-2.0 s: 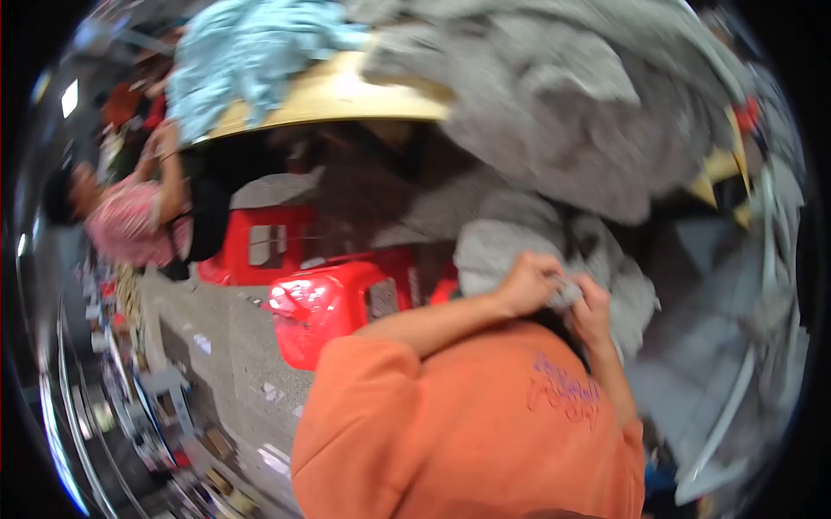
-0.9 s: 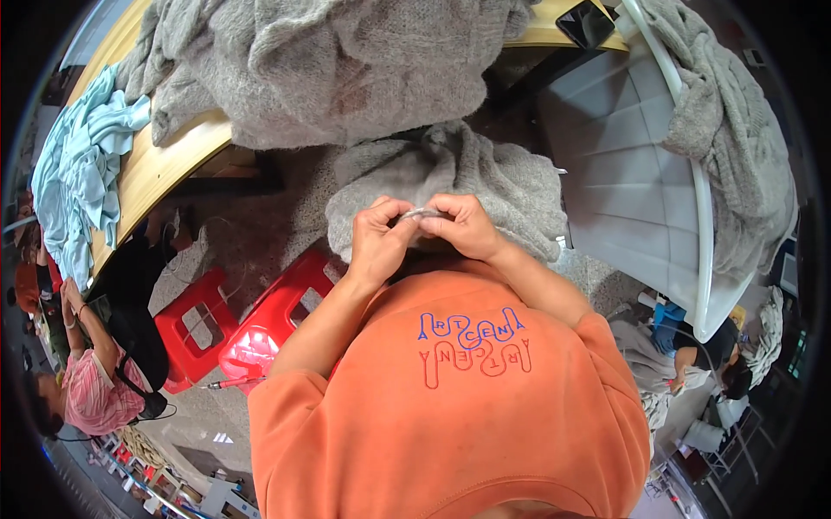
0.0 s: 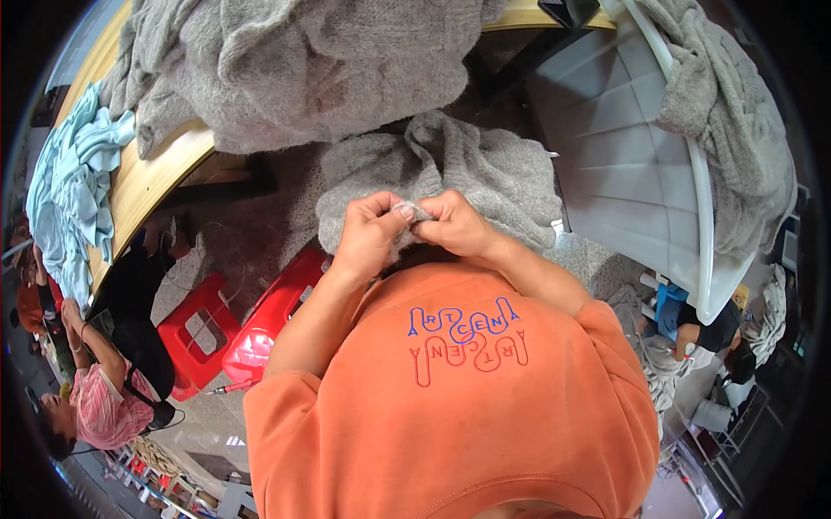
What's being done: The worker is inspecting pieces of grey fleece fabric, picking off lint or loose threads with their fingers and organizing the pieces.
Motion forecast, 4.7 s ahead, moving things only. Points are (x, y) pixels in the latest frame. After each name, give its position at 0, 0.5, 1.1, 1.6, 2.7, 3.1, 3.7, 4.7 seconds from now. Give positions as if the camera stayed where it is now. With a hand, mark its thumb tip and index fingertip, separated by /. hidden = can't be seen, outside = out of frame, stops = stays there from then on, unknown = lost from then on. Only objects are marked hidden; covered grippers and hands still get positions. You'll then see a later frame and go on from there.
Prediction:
left hand: (407, 213)/(410, 218) (364, 188)/(375, 189) (337, 183)/(352, 187) (358, 187)/(370, 193) (409, 224)/(411, 213) (409, 218)/(412, 212) (400, 224)/(407, 220) (403, 226)/(404, 232)
right hand: (415, 229)/(418, 236) (476, 214)/(475, 204) (494, 217)/(494, 204) (484, 243)/(475, 229) (431, 220)/(421, 214) (428, 220)/(420, 215) (424, 218)/(430, 219) (411, 237)/(422, 230)

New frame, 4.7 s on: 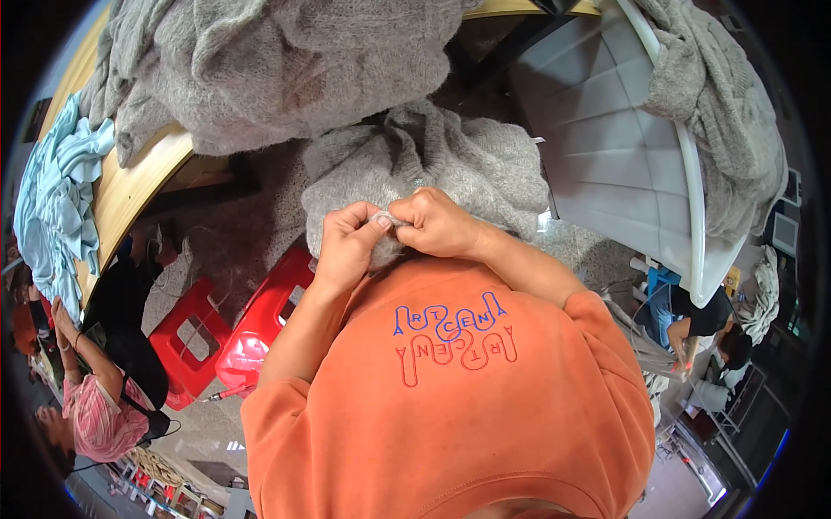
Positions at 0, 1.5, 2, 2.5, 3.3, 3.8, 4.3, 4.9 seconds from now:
grey fleece garment: (426, 163) (426, 165) (424, 161) (424, 167) (478, 179) hidden hidden hidden
left hand: (388, 220)/(389, 226) (407, 223)/(408, 212) (391, 225)/(393, 216) (388, 220)/(395, 219) (421, 203)/(417, 178) unknown
right hand: (396, 231)/(407, 223) (425, 229)/(424, 225) (423, 223)/(405, 215) (420, 227)/(417, 220) (416, 213)/(405, 192) (542, 205)/(540, 203) (525, 208)/(520, 207) (490, 203)/(489, 199)

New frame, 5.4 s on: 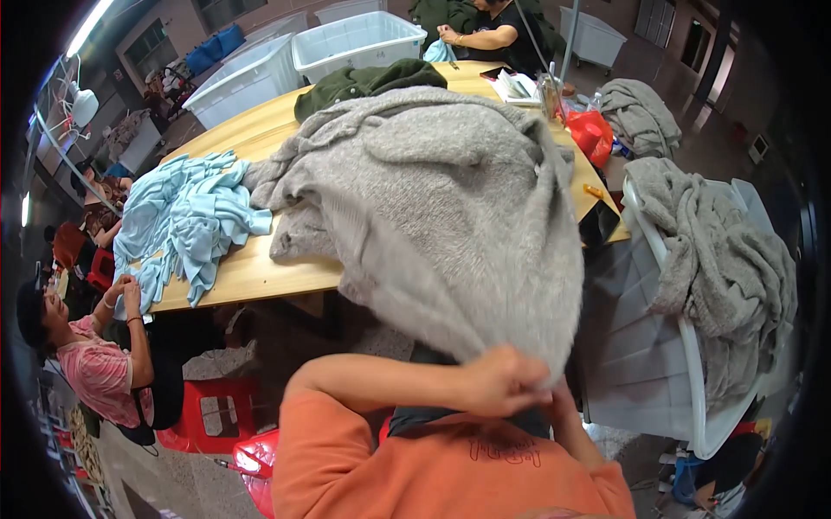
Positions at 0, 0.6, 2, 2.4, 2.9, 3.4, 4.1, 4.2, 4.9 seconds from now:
grey fleece garment: (461, 240) (475, 263) (398, 188) (510, 264) hidden hidden (502, 374) (500, 373) (490, 366)
left hand: (540, 398)/(518, 388) (438, 245)/(440, 240) (279, 1)/outside unknown
right hand: (545, 376)/(530, 362) (559, 421)/(548, 417) (526, 409)/(528, 400) (562, 383)/(570, 369) (541, 379)/(567, 312) (685, 441)/(695, 416) (495, 401)/(500, 375) (508, 391)/(502, 376) (582, 357)/(581, 352)

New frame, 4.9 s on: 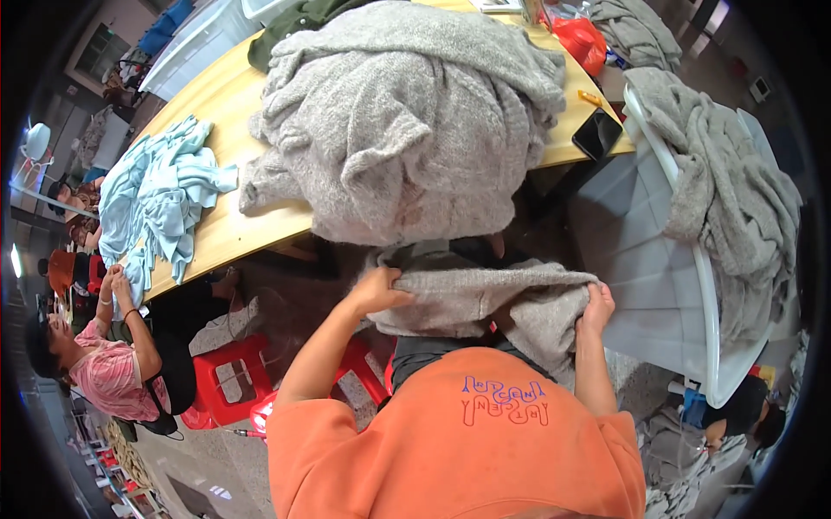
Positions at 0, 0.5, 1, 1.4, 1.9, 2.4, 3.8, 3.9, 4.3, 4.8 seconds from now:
grey fleece garment: (487, 298) (481, 300) (478, 301) (477, 298) (474, 303) (437, 293) (478, 289) (482, 291) (471, 289) (460, 289)
left hand: (413, 302)/(397, 286) (470, 330)/(472, 307) (466, 318)/(465, 317) (478, 326)/(478, 325) (413, 272)/(417, 264) (257, 262)/(267, 241) (470, 292)/(470, 289) (479, 299)/(478, 300) (473, 306)/(477, 308) (465, 317)/(471, 313)
right hand: (589, 281)/(588, 277) (479, 338)/(488, 295) (499, 317)/(499, 308) (490, 324)/(485, 321) (497, 352)/(503, 331) (513, 339)/(515, 325) (513, 335)/(511, 328) (503, 325)/(502, 318) (490, 317)/(487, 311) (487, 324)/(479, 320)

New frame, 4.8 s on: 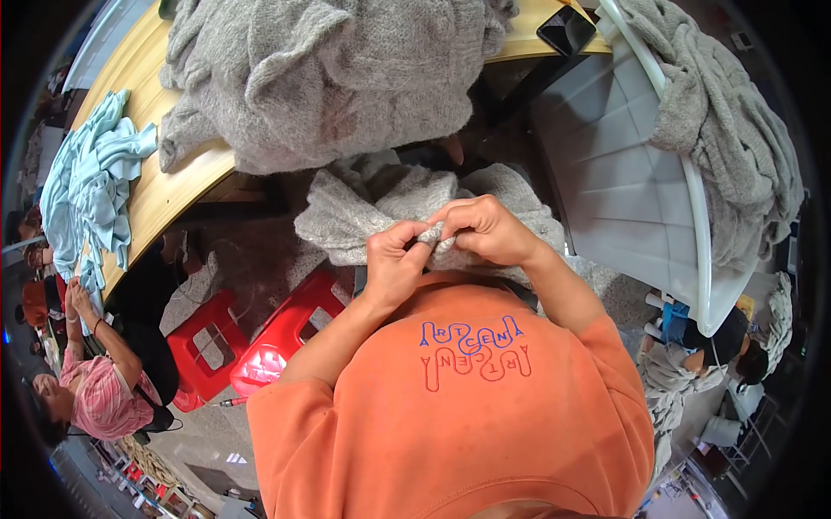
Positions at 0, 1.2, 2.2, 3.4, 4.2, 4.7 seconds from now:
grey fleece garment: (418, 205) (427, 212) (441, 211) (439, 208) (434, 210) (432, 210)
left hand: (428, 237)/(434, 232) (421, 243)/(432, 234) (415, 222)/(418, 230) (434, 230)/(434, 239) (424, 242)/(427, 236) (420, 244)/(428, 241)
right hand: (455, 244)/(445, 241) (445, 228)/(439, 218) (464, 225)/(464, 214) (448, 255)/(453, 249) (441, 242)/(438, 239) (450, 244)/(446, 240)

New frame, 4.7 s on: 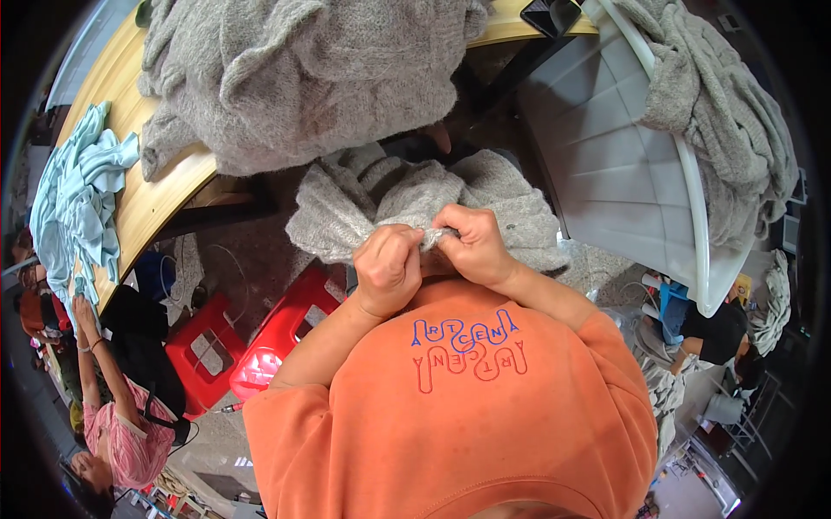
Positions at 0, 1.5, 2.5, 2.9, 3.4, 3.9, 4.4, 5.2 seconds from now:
left hand: (411, 236)/(418, 234) (412, 222)/(415, 229) (420, 223)/(421, 231) (407, 215)/(414, 212) (418, 221)/(422, 222) (425, 226)/(427, 230) (417, 224)/(419, 224) (421, 254)/(414, 241)
right hand: (442, 235)/(437, 231) (449, 242)/(431, 221) (432, 244)/(431, 237) (502, 248)/(489, 235) (496, 241)/(483, 226) (442, 245)/(444, 240) (435, 244)/(429, 234) (435, 256)/(425, 249)

